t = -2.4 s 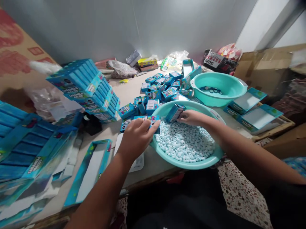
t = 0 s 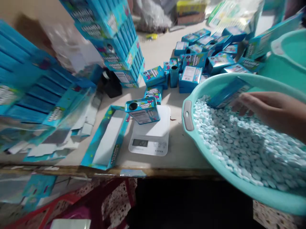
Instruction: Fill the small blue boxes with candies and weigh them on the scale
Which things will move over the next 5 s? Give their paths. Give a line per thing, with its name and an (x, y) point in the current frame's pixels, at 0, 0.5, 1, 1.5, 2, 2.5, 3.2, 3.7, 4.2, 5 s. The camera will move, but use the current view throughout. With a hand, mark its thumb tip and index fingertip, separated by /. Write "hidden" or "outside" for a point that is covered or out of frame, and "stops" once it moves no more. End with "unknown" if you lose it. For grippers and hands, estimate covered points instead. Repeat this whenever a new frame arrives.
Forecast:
pinch of pale blue candies: hidden hidden hidden hidden hidden hidden (122, 95) (130, 105) (105, 94) hidden

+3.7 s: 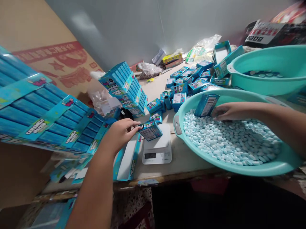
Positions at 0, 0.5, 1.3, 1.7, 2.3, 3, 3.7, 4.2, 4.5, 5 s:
small blue candy box: (150, 130) (150, 130) (150, 130) (141, 127) (131, 132) (129, 131) stops
small blue candy box: (207, 106) (207, 106) (207, 106) (207, 106) (207, 106) (204, 105) (201, 101) (197, 108) (193, 105) (184, 118)
pinch of pale blue candies: (140, 126) (127, 121) hidden hidden hidden hidden hidden hidden hidden hidden
left hand: (141, 127)/(141, 126) (132, 119)/(125, 117) (168, 123)/(162, 113) (145, 120)/(139, 117) (136, 127)/(132, 125) unknown
right hand: (214, 120)/(214, 121) (214, 125)/(214, 122) (214, 122)/(216, 120) (214, 121)/(216, 120) (213, 121)/(216, 120) (209, 106)/(210, 101) (208, 120)/(211, 118) (203, 151)/(203, 124) (206, 129)/(201, 109) (186, 135)/(182, 123)

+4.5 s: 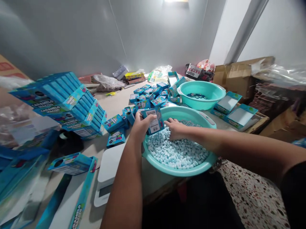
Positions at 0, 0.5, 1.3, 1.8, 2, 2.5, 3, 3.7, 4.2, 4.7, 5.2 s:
small blue candy box: (153, 121) (145, 135) (143, 123) (149, 127) (150, 128) (154, 132) (155, 132) (155, 132) (154, 131) (149, 127) (148, 129)
teal basin of candies: (180, 141) (180, 141) (168, 148) (167, 150) stops
handful of pale blue candies: hidden hidden hidden hidden (162, 115) (153, 111) (154, 117) (150, 121) (151, 122) (149, 125) (147, 127)
left hand: (157, 116)/(148, 112) (149, 126)/(143, 122) (150, 128)/(143, 114) (162, 136)/(151, 123) (162, 137)/(149, 122) (167, 139)/(155, 123) (167, 139)/(154, 119) (166, 138)/(156, 117) (164, 136)/(155, 113) (160, 132)/(150, 119) (158, 134)/(147, 125)
right hand: (168, 141)/(162, 124) (150, 152)/(146, 139) (148, 154)/(144, 145) (158, 135)/(158, 133) (156, 123)/(158, 121) (144, 103)/(147, 104) (146, 105)/(151, 106) (144, 105)/(149, 112) (146, 102)/(146, 114) (144, 119)/(146, 120) (153, 118)/(147, 121)

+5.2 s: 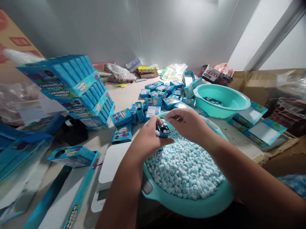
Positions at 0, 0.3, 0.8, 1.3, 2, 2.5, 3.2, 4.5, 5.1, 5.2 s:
handful of pale blue candies: hidden hidden hidden hidden hidden (183, 132) (168, 115) (166, 123) (166, 128) (166, 127)
left hand: (175, 140)/(163, 127) (176, 143)/(164, 122) (176, 144)/(165, 116) (176, 145)/(168, 118) (175, 140)/(160, 112) (175, 142)/(161, 112) (176, 143)/(170, 121) (177, 143)/(169, 118) (176, 145)/(165, 124) (176, 144)/(166, 126)
right hand: (172, 121)/(164, 123) (176, 124)/(165, 124) (175, 124)/(165, 127) (169, 131)/(165, 133) (179, 179)/(171, 146) (176, 139)/(177, 132) (160, 101)/(166, 106) (165, 103)/(164, 110) (167, 105)/(169, 113) (166, 113)/(170, 118)

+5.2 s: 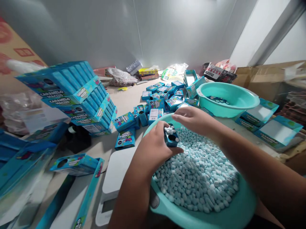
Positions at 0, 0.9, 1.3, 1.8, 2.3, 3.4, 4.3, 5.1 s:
small blue candy box: (171, 138) (173, 140) (171, 139) (170, 137) (163, 128) (171, 139) stops
small handful of pale blue candies: hidden hidden hidden hidden hidden (167, 123) (167, 131) hidden
left hand: (183, 150)/(170, 130) (181, 151)/(170, 134) (181, 149)/(169, 130) (182, 151)/(165, 117) (178, 138)/(157, 109) (182, 148)/(171, 120) (181, 150)/(174, 125) (178, 146)/(174, 129)
right hand: (170, 116)/(175, 122) (171, 130)/(178, 138) (174, 141)/(172, 139) (170, 126)/(168, 118) unknown

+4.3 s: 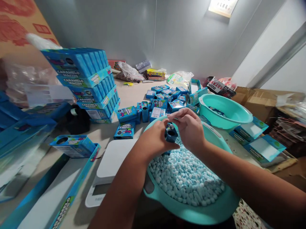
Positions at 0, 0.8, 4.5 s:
small blue candy box: (171, 134) (171, 133) (118, 148)
left hand: (179, 147)/(176, 124) (177, 143)/(176, 127) (175, 131)/(163, 115)
right hand: (180, 119)/(178, 116) (182, 116)/(181, 112) (169, 116)/(166, 113)

